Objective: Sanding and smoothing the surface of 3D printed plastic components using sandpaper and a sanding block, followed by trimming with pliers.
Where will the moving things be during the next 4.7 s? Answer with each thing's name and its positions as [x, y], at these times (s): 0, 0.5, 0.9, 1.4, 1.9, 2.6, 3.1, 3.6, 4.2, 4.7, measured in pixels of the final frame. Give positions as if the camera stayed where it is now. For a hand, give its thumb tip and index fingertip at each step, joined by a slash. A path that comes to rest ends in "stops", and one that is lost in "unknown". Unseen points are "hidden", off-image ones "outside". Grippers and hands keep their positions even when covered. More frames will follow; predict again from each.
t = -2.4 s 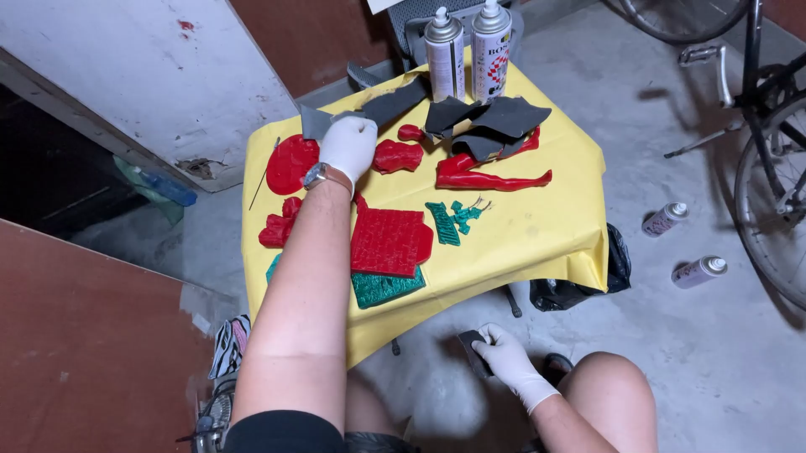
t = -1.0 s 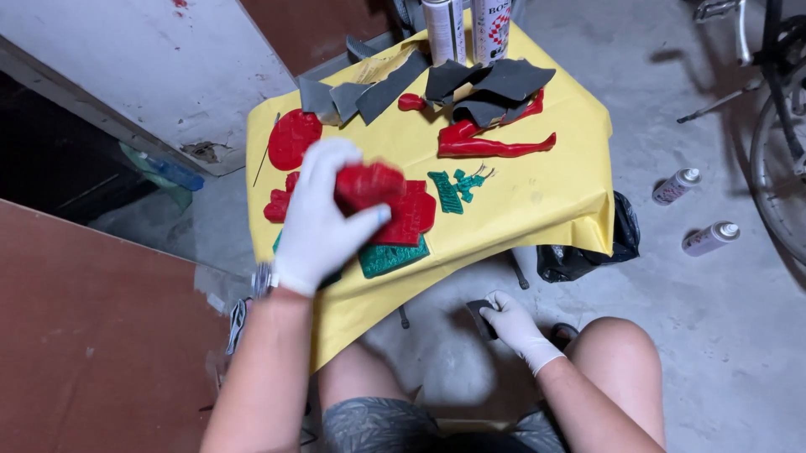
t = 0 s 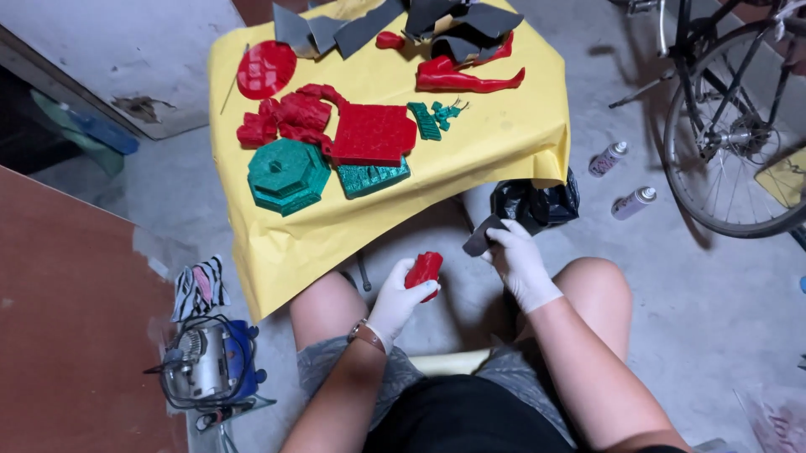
red 3D-printed figure hip piece: [424, 273] [448, 232] [376, 75] [377, 78] [377, 78] [377, 78] [377, 78] [377, 78] [377, 78] hidden
red 3D-printed round disc: [266, 69] [266, 69] [266, 69] [278, 57] [267, 71] [262, 27] [472, 256] [461, 275] [445, 261] [442, 257]
small folded dark sandpaper piece: [484, 235] [496, 233] [483, 239] [483, 242] [473, 245] [472, 243] [507, 261] [480, 269] [532, 219] [487, 237]
left hand: [437, 281]/[425, 266] [463, 249]/[442, 209] [383, 81]/[365, 52] [279, 47]/[282, 62] [236, 77]/[239, 81] [222, 51]/[225, 59] [452, 267]/[444, 264] [476, 315]/[456, 242] [444, 241]/[456, 248] [432, 231]/[445, 231]
right hand: [483, 229]/[488, 221] [495, 225]/[492, 217] [484, 234]/[477, 232] [486, 237]/[478, 232] [475, 239]/[466, 240] [470, 236]/[466, 231] [511, 252]/[508, 248] [476, 260]/[473, 252] [541, 210]/[539, 205] [445, 258]/[440, 234]

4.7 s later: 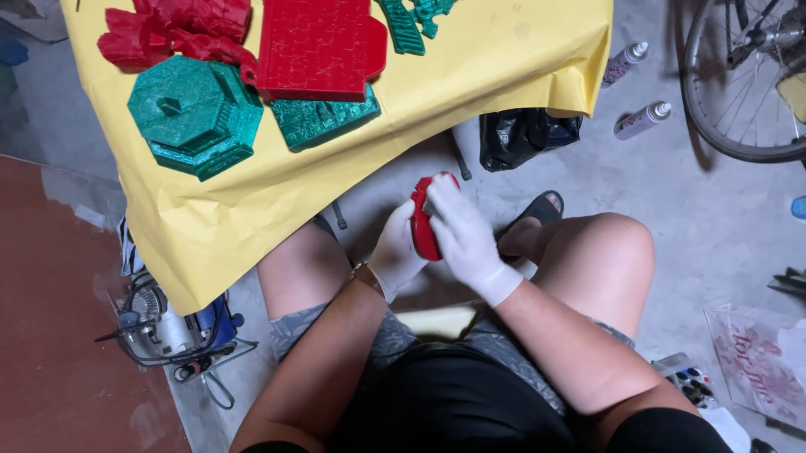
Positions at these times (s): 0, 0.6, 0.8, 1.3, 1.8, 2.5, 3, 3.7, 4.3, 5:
small folded dark sandpaper piece: [486, 189] [419, 218] [414, 217] [431, 199] hidden hidden [429, 214] [488, 163] [468, 169] [443, 176]
left hand: [417, 185]/[433, 183] [398, 182]/[417, 187] [396, 188]/[425, 184] [431, 218]/[439, 214] [442, 230]/[442, 212] [448, 236]/[451, 204] [444, 223]/[450, 202] [426, 244]/[430, 179] [436, 245]/[441, 188] [437, 240]/[442, 211]
right hand: [434, 216]/[427, 187] [419, 245]/[407, 214] [408, 241]/[397, 209] [429, 233]/[418, 200] [472, 192]/[466, 161] [432, 222]/[423, 182] [432, 250]/[415, 221] [494, 181]/[487, 155] [457, 212]/[447, 183] [446, 213]/[427, 184]

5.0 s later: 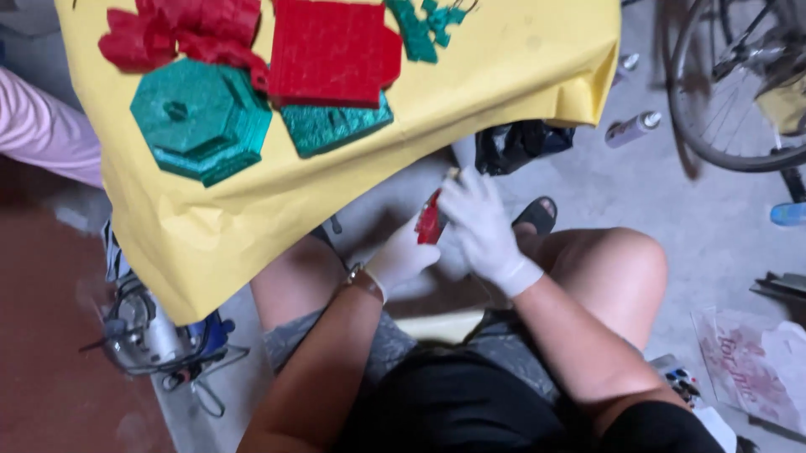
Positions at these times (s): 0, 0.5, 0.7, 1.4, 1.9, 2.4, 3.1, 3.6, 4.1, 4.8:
red 3D-printed round disc: [431, 219] [435, 220] [441, 221] [439, 224] [436, 240] [430, 227] [443, 214] [448, 230] [447, 224] [436, 258]
small folded dark sandpaper piece: [450, 184] [454, 189] [456, 190] [462, 192] [479, 194] [445, 201] [478, 191] [468, 196] [475, 185] [427, 214]
left hand: [442, 248]/[446, 218] [449, 239]/[456, 219] [445, 257]/[442, 209] [444, 252]/[442, 222] [455, 239]/[447, 204] [456, 247]/[453, 213] [449, 216]/[430, 186] [447, 233]/[445, 208] [443, 224]/[438, 205] [442, 231]/[435, 225]
right hand: [452, 220]/[433, 191] [459, 233]/[437, 204] [479, 186]/[461, 165] [473, 204]/[462, 183] [491, 207]/[486, 183] [456, 215]/[445, 188] [478, 203]/[476, 177] [478, 202]/[467, 182] [487, 191]/[484, 169] [434, 239]/[411, 212]

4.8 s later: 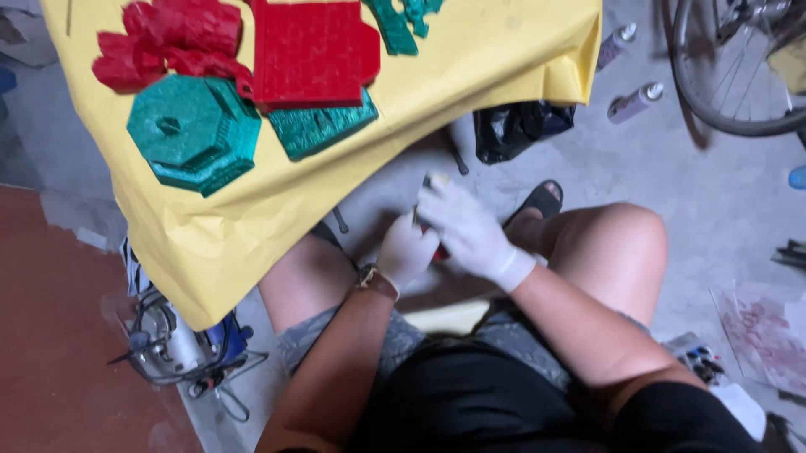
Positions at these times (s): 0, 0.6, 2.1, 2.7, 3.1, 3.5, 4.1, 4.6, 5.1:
red 3D-printed round disc: [438, 247] [441, 240] hidden [437, 248] [435, 248] [439, 213] [452, 213] [450, 202] [429, 214]
small folded dark sandpaper piece: [424, 203] [433, 185] [436, 209] [423, 201] [426, 214] [474, 169] [487, 168] [499, 151] [464, 171]
left hand: [442, 219]/[436, 214] [443, 221]/[439, 219] [439, 223]/[430, 223] [435, 215]/[429, 218] [446, 214]/[443, 206] [439, 209]/[428, 194] [452, 221]/[445, 192] [447, 212]/[435, 192] [438, 215]/[430, 188]
right hand: [433, 227]/[409, 202] [436, 209]/[417, 190] [443, 231]/[423, 218] [429, 225]/[414, 212] [435, 230]/[418, 212] [484, 169]/[479, 156] [499, 171]/[489, 151] [506, 158]/[500, 134] [416, 228]/[416, 191]

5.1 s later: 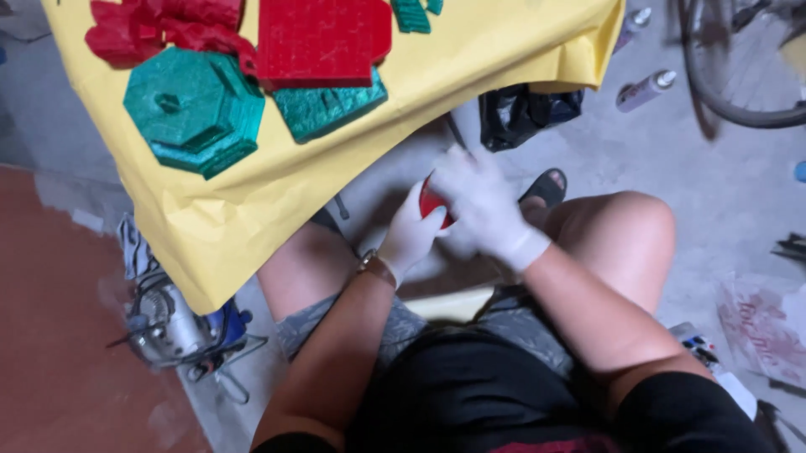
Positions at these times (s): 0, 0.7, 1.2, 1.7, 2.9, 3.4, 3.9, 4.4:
red 3D-printed round disc: [437, 203] [456, 192] [448, 213] [449, 200] [445, 194] [446, 195] [461, 183] [448, 185]
small folded dark sandpaper piece: [474, 159] [428, 184] hidden hidden [438, 181] [435, 186] [497, 156] [474, 153]
left hand: [446, 204]/[439, 176] [457, 220]/[444, 194] [458, 210]/[435, 184] [449, 208]/[443, 178] [444, 204]/[438, 171] [448, 199]/[437, 167] [463, 194]/[444, 163] [445, 198]/[437, 173]
right hand: [423, 217]/[425, 179] [425, 222]/[405, 206] [431, 211]/[422, 194] [468, 178]/[459, 155] [442, 208]/[427, 188] [437, 204]/[423, 183] [491, 164]/[492, 147] [478, 166]/[474, 136]

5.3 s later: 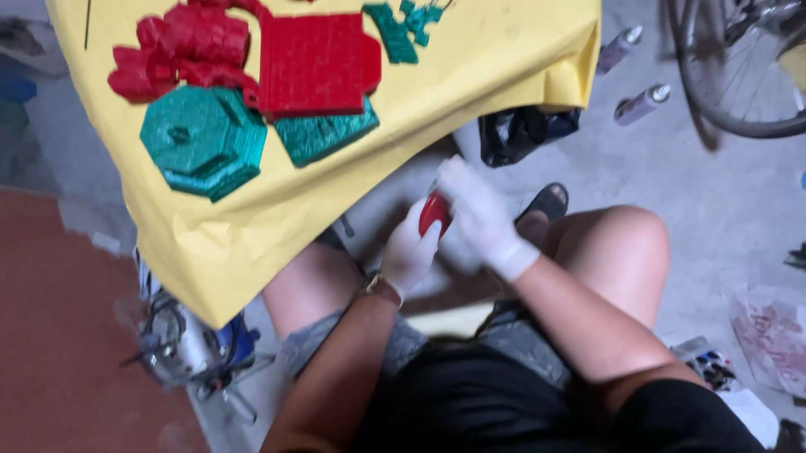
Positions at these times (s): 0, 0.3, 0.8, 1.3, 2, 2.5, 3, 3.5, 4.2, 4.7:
red 3D-printed round disc: [436, 215] [440, 206] [443, 196] [442, 207] [447, 220] [442, 229] [440, 237] [444, 225] [431, 207] [444, 208]
small folded dark sandpaper piece: [484, 160] [490, 157] [428, 206] [444, 194] [462, 180] [422, 211] [433, 189] [499, 161] [471, 186] [470, 174]
left hand: [435, 217]/[428, 200] [431, 222]/[432, 193] [427, 221]/[428, 198] [439, 215]/[435, 189] [460, 220]/[450, 197] [460, 214]/[446, 198] [452, 221]/[444, 210] [448, 221]/[440, 214] [435, 206]/[422, 190] [447, 216]/[433, 194]
right hand: [443, 199]/[434, 175] [500, 161]/[492, 142] [448, 236]/[420, 211] [471, 186]/[458, 166] [471, 189]/[457, 170] [431, 227]/[411, 213] [445, 204]/[428, 187] [504, 158]/[501, 147] [476, 179]/[471, 165] [475, 181]/[467, 163]

